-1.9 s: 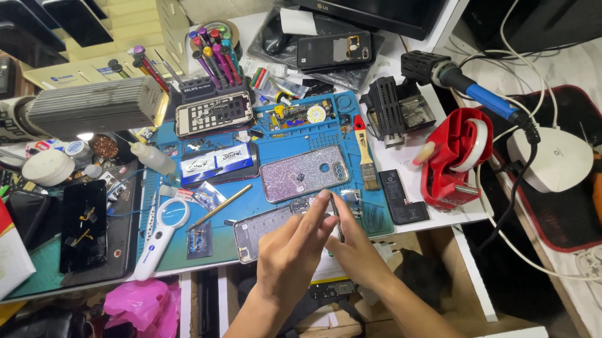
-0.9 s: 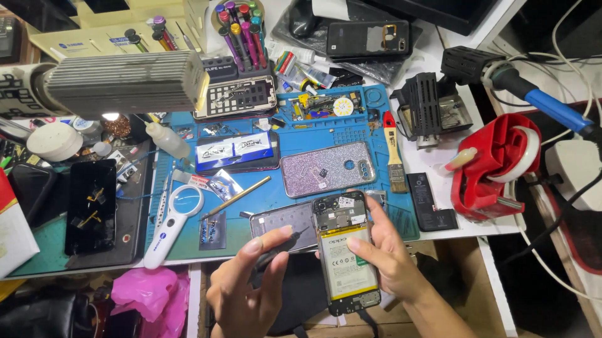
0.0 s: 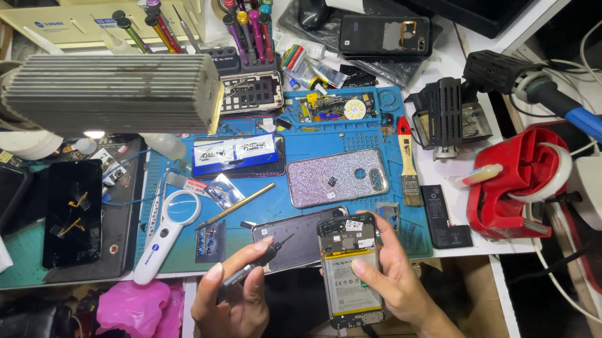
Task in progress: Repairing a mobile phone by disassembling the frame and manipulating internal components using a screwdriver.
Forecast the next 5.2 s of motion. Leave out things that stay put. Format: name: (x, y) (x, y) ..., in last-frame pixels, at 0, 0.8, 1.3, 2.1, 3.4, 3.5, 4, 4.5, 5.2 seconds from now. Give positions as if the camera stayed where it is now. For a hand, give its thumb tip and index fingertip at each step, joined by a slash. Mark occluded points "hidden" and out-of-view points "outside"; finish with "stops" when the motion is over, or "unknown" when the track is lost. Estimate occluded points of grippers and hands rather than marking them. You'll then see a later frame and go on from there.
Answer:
opened phone with exposed battery: (351, 269) (365, 254) (396, 237) (437, 231) (428, 221) (424, 223) (428, 227) (349, 329) (359, 279)
dark precision screwdriver: (256, 262) (221, 270) (295, 212) (271, 270) (279, 212) (296, 196) (290, 185) (227, 236) (254, 283)
glittery purple phone case: (337, 177) (337, 177) (337, 179) (331, 221) (325, 171) (333, 163) (338, 165) (338, 170) (338, 170)
left hand: (258, 275)/(217, 270) (234, 268)/(197, 263) (287, 210)/(293, 209) (263, 249)/(278, 245) (267, 212)/(279, 205) (281, 201)/(284, 199) (298, 203)/(296, 167) (234, 231)/(215, 221) (265, 279)/(242, 278)
right hand: (355, 264)/(358, 212) (370, 244)/(376, 202) (405, 227)/(414, 190) (452, 229)/(457, 197) (439, 222)/(459, 183) (433, 225)/(455, 182) (440, 224)/(462, 181) (338, 324)/(315, 253) (357, 268)/(345, 268)

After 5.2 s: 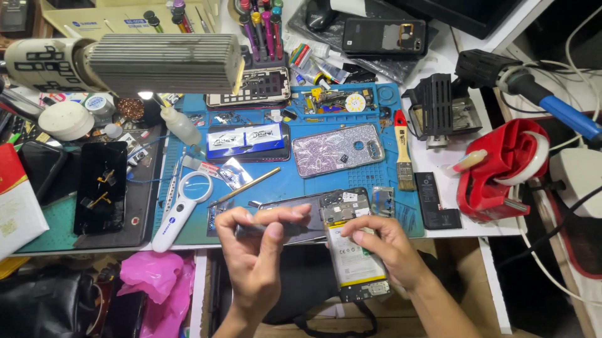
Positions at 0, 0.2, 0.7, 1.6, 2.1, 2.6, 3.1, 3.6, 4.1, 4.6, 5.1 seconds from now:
opened phone with exposed battery: (355, 245) (355, 248) (355, 250) (349, 253) (348, 255) (346, 258) (347, 247) (346, 250) (348, 250) (355, 240) (354, 239)
dark precision screwdriver: (263, 230) (289, 244) (297, 246) (293, 267) (294, 263) (299, 263) (276, 243) (282, 237) (301, 226) (326, 186) (337, 179)
left hand: (273, 227)/(254, 225) (295, 247)/(275, 247) (304, 247)/(284, 248) (302, 271)/(274, 274) (304, 268)/(281, 271) (310, 271)/(287, 271) (286, 248)/(264, 256) (292, 245)/(273, 251) (299, 233)/(297, 238) (330, 190)/(351, 166) (357, 198)/(359, 160)
right hand: (353, 235)/(342, 236) (358, 240)/(341, 245) (343, 245)/(342, 246) (351, 237)/(346, 258) (348, 242)/(348, 263) (348, 242)/(350, 268) (357, 251)/(345, 260) (351, 251)/(346, 267) (353, 250)/(355, 257) (353, 225)/(382, 168) (355, 228)/(382, 173)

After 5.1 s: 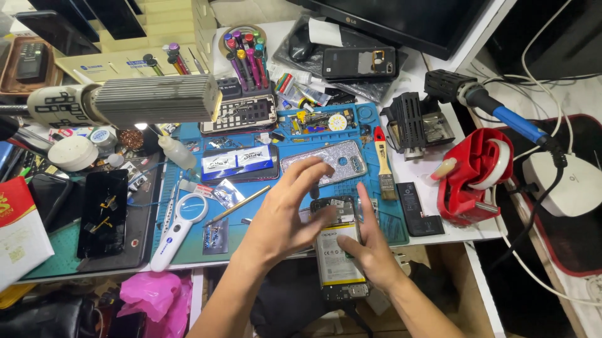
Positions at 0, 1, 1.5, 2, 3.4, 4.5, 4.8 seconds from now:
dark precision screwdriver: (314, 192) (311, 191) (311, 187) (311, 186) (358, 159) (370, 150) (374, 153)
left hand: (334, 208)/(333, 173) (326, 195)/(322, 164) (320, 185)/(313, 157) (324, 183)/(314, 156) (345, 151)/(365, 156) (370, 160)/(363, 150) (361, 144)/(364, 151)
right hand: (338, 237)/(362, 184) (334, 236)/(356, 184) (344, 231)/(364, 182) (343, 230)/(368, 179) (349, 232)/(347, 190) (347, 236)/(347, 192) (347, 236)/(358, 187)

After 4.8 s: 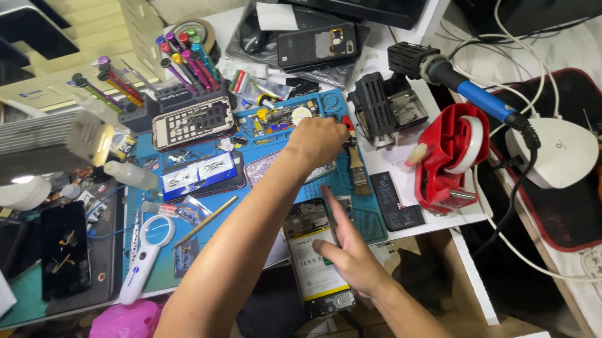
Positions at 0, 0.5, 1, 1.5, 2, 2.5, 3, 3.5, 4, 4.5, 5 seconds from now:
dark precision screwdriver: (344, 143) (239, 206) (207, 202) (234, 268) (288, 283) (205, 268) (229, 282) (238, 276) (248, 266) (255, 281) (259, 285)
left hand: (329, 136)/(334, 141) (239, 211)/(228, 215) (221, 205)/(216, 212) (255, 259)/(257, 258) (266, 270)/(295, 270) (213, 275)/(207, 264) (242, 281)/(217, 274) (251, 274)/(228, 272) (259, 257)/(230, 257) (272, 279)/(241, 288) (278, 284)/(246, 292)
right hand: (312, 244)/(323, 187) (316, 241)/(327, 182) (316, 237)/(328, 180) (312, 249)/(301, 243) (309, 252)/(310, 256) (317, 242)/(319, 258) (317, 250)/(323, 264) (315, 247)/(321, 263) (311, 243)/(314, 255) (316, 239)/(320, 253) (316, 240)/(325, 260)

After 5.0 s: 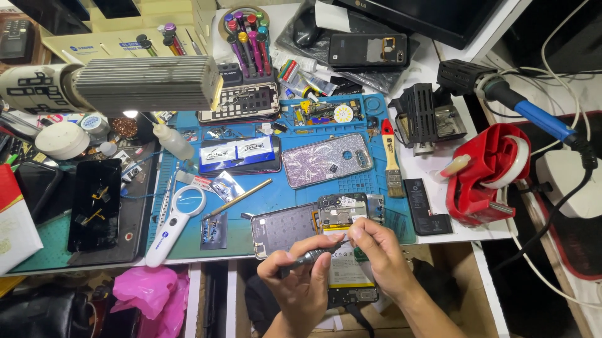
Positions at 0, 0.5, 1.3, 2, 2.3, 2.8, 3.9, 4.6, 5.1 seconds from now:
dark precision screwdriver: (307, 258) (273, 235) (293, 226) (309, 220) (320, 193) (330, 187) (330, 182) (338, 184) (337, 182)
left hand: (324, 261)/(295, 262) (291, 230)/(256, 232) (318, 223)/(290, 219) (322, 222)/(318, 210) (337, 189)/(333, 168) (326, 193)/(351, 170) (335, 193)/(347, 163) (351, 201)/(358, 169) (345, 188)/(355, 156)
right hand: (354, 228)/(359, 249) (351, 245)/(345, 248) (343, 248)/(346, 261) (346, 251)/(349, 253) (340, 240)/(366, 183) (341, 236)/(368, 178) (340, 237)/(367, 184) (345, 237)/(371, 184) (347, 234)/(377, 177)

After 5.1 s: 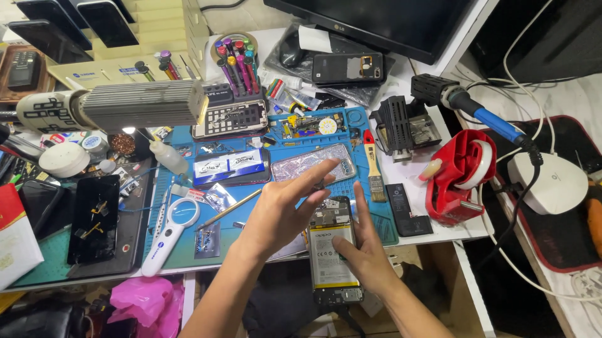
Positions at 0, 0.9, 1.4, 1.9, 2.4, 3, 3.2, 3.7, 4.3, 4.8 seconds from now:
opened phone with exposed battery: (334, 251) (336, 248) (332, 250) (343, 239) (342, 243) (340, 243) (341, 243) (338, 247) (338, 248) (335, 252)
dark precision screwdriver: (318, 188) (314, 190) (309, 190) (220, 200) (224, 209) (297, 232) (298, 234) (299, 239) (299, 240) (300, 244)
left hand: (326, 194)/(333, 163) (322, 197)/(329, 170) (326, 187)/(316, 157) (219, 199)/(202, 181) (225, 209)/(213, 194) (297, 240)/(284, 222) (301, 240)/(287, 222) (303, 245)/(285, 226) (304, 246)/(288, 226) (305, 253)/(294, 233)
right hand: (332, 237)/(359, 184) (333, 235)/(362, 181) (330, 237)/(357, 185) (346, 229)/(337, 213) (345, 231)/(337, 227) (339, 228)/(334, 228) (340, 227)/(337, 229) (347, 225)/(342, 246) (345, 227)/(340, 246) (340, 230)/(341, 251)

